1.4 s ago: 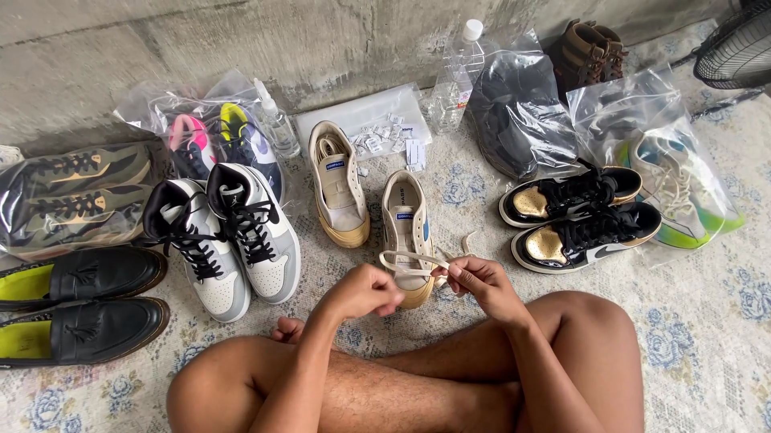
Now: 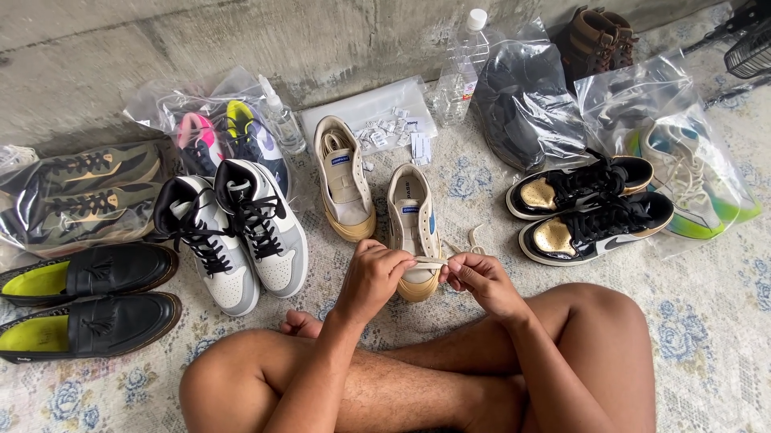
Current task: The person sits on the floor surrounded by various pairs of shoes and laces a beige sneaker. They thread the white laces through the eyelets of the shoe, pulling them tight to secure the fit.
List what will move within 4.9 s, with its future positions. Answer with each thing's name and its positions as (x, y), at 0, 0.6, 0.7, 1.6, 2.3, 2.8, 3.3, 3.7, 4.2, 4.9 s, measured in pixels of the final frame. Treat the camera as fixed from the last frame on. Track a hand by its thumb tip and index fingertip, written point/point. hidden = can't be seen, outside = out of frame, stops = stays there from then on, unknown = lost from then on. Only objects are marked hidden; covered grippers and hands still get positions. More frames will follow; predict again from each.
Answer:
white flat shoelace: (429, 262) (427, 259) (425, 262) (422, 263) (415, 289) (419, 277) (407, 266) (434, 295) (418, 273) (434, 284)
left hand: (412, 264)/(412, 265) (405, 252)/(410, 257) (401, 248)/(404, 254) (400, 259)/(409, 253) (357, 264)/(358, 234) (408, 270)/(400, 294) (372, 260)/(366, 278) (429, 286)/(429, 287) (383, 273)/(381, 290) (433, 287)/(433, 303)
right hand: (451, 262)/(443, 271) (449, 263)/(441, 272) (450, 262)/(442, 273) (437, 268)/(434, 283) (433, 279)/(431, 287) (430, 281)/(429, 288) (440, 269)/(436, 278) (426, 287)/(425, 298) (462, 278)/(460, 285) (446, 264)/(432, 256)

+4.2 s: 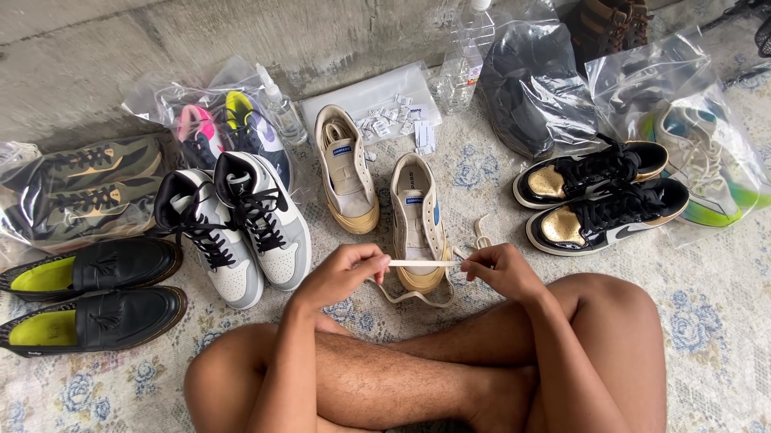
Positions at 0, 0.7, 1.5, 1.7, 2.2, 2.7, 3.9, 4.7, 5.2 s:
white flat shoelace: (422, 263) (437, 275) (428, 260) (427, 247) (412, 252) (420, 253) (418, 256) (424, 264) (436, 246)
left hand: (385, 264)/(383, 281) (436, 279)/(436, 294) (420, 263)/(419, 274) (401, 252)/(402, 266) (318, 259)/(319, 280) (403, 276)/(403, 294) (318, 249)/(316, 269) (406, 269)/(407, 275) (369, 241)/(371, 247)
right hand: (467, 268)/(465, 276) (449, 255)/(435, 246) (438, 261)/(438, 265) (455, 246)/(453, 250) (494, 244)/(493, 251) (448, 247)/(430, 241) (518, 264)/(524, 270) (442, 268)/(436, 271) (497, 251)/(497, 262)

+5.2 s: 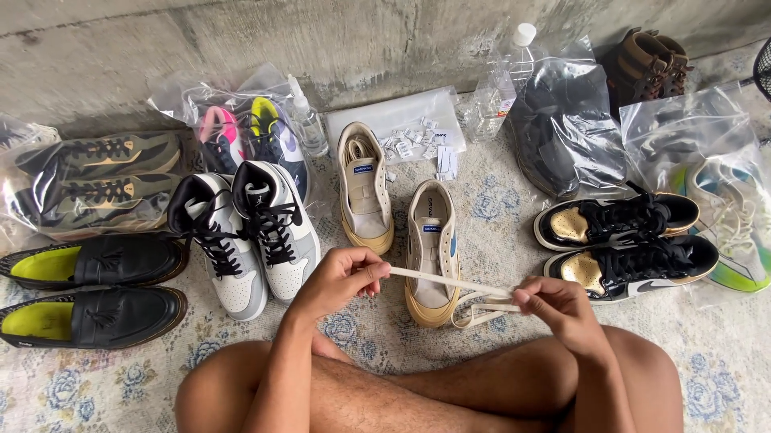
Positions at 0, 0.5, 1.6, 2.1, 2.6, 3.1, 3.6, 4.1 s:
white flat shoelace: (455, 284) (455, 303) (505, 297) (504, 298) (511, 301) (424, 300) (427, 293) (397, 262)
left hand: (387, 272)/(387, 277) (415, 295)/(418, 300) (436, 291)/(436, 286) (391, 268)/(384, 272) (433, 319)/(442, 307) (397, 299)/(396, 307) (379, 289)/(376, 297) (284, 218)/(288, 217)
right hand: (518, 297)/(517, 308) (472, 311)/(465, 273) (443, 305)/(432, 293) (447, 301)/(437, 294) (440, 311)/(435, 316) (451, 310)/(449, 315) (473, 309)/(475, 317) (483, 305)/(479, 312)

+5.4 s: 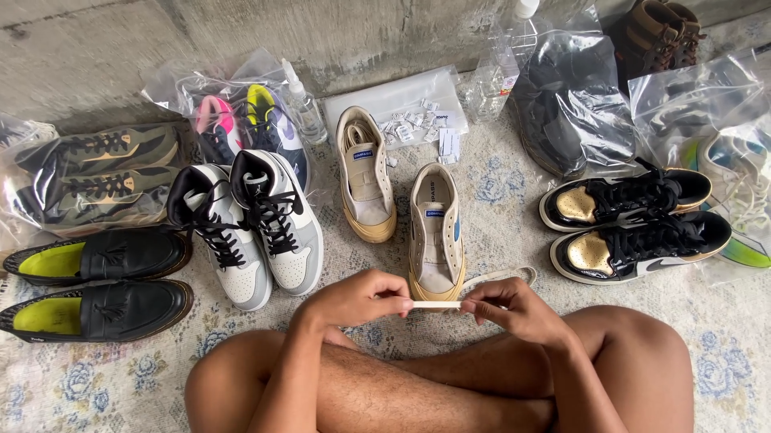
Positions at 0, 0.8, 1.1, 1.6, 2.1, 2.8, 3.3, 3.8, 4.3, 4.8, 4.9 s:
white flat shoelace: (436, 304) (422, 288) (438, 292) (438, 306) (414, 279) (433, 300) (400, 287) (349, 294) (342, 292) stops
left hand: (408, 307)/(401, 322) (322, 282)/(313, 297) (421, 300)/(424, 277) (404, 300)/(390, 317) (342, 271)/(319, 286) (411, 305)/(397, 323) (339, 289)/(328, 302) (469, 305)/(465, 306) (453, 297)/(447, 296) (446, 308)/(447, 300) (443, 303)/(442, 297)
right hand: (467, 306)/(462, 317) (520, 297)/(513, 299) (476, 317)/(473, 322) (471, 309)/(469, 319) (507, 294)/(503, 300) (457, 306)/(453, 312) (505, 294)/(506, 301) (468, 307)/(464, 306) (461, 299)/(462, 302) (445, 303)/(450, 302) (452, 297)/(451, 299)

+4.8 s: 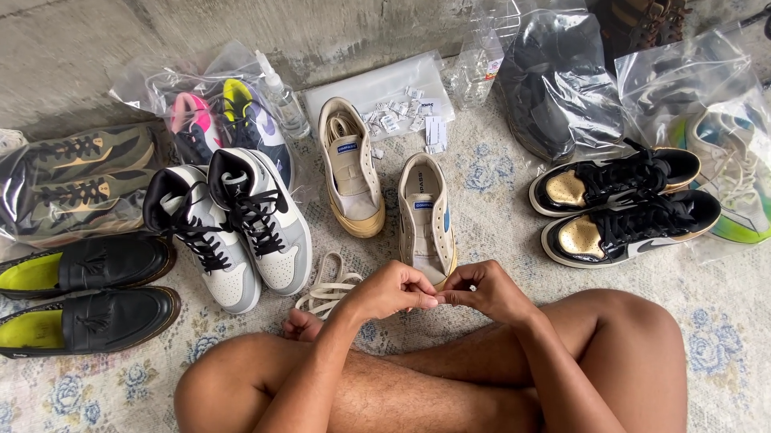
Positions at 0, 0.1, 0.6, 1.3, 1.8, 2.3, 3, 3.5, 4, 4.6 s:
beige canvas sneaker: (425, 223) (425, 223) (422, 222) (440, 207) (428, 215) (427, 216) (428, 217) (427, 218) stops
left hand: (437, 302)/(437, 295) (433, 298)/(433, 291) (430, 272)/(429, 271) (435, 270)/(447, 258) (429, 274)/(440, 262) (445, 265)/(443, 270) (447, 264)/(449, 265) (446, 263)/(446, 267) (445, 262)/(445, 266) (439, 260)/(445, 259)
right hand: (436, 298)/(440, 296) (442, 291)/(442, 293) (431, 256)/(449, 238) (469, 250)/(473, 220) (461, 254)/(463, 223) (460, 245)/(459, 235) (458, 245)/(457, 236) stops

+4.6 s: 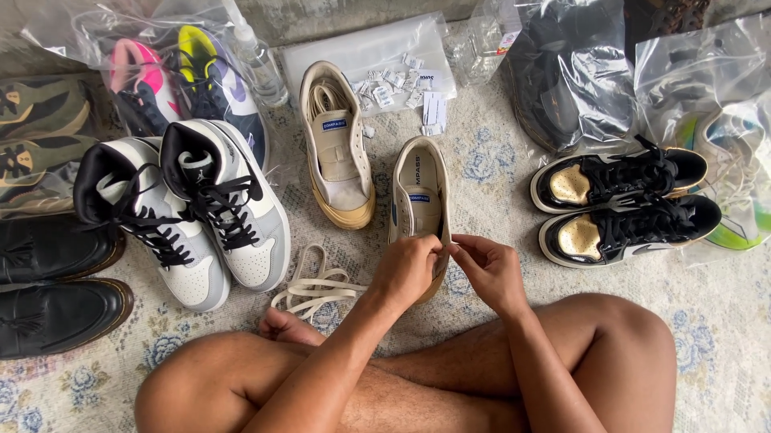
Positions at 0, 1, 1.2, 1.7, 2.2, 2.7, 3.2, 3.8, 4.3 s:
right hand: (453, 249)/(453, 240) (464, 262)/(463, 266) (480, 265)/(477, 268) (463, 269)/(459, 263) (459, 263)/(461, 277) (454, 268)/(451, 263) (454, 265)/(451, 264) (456, 266)/(455, 266) (499, 269)/(495, 273)

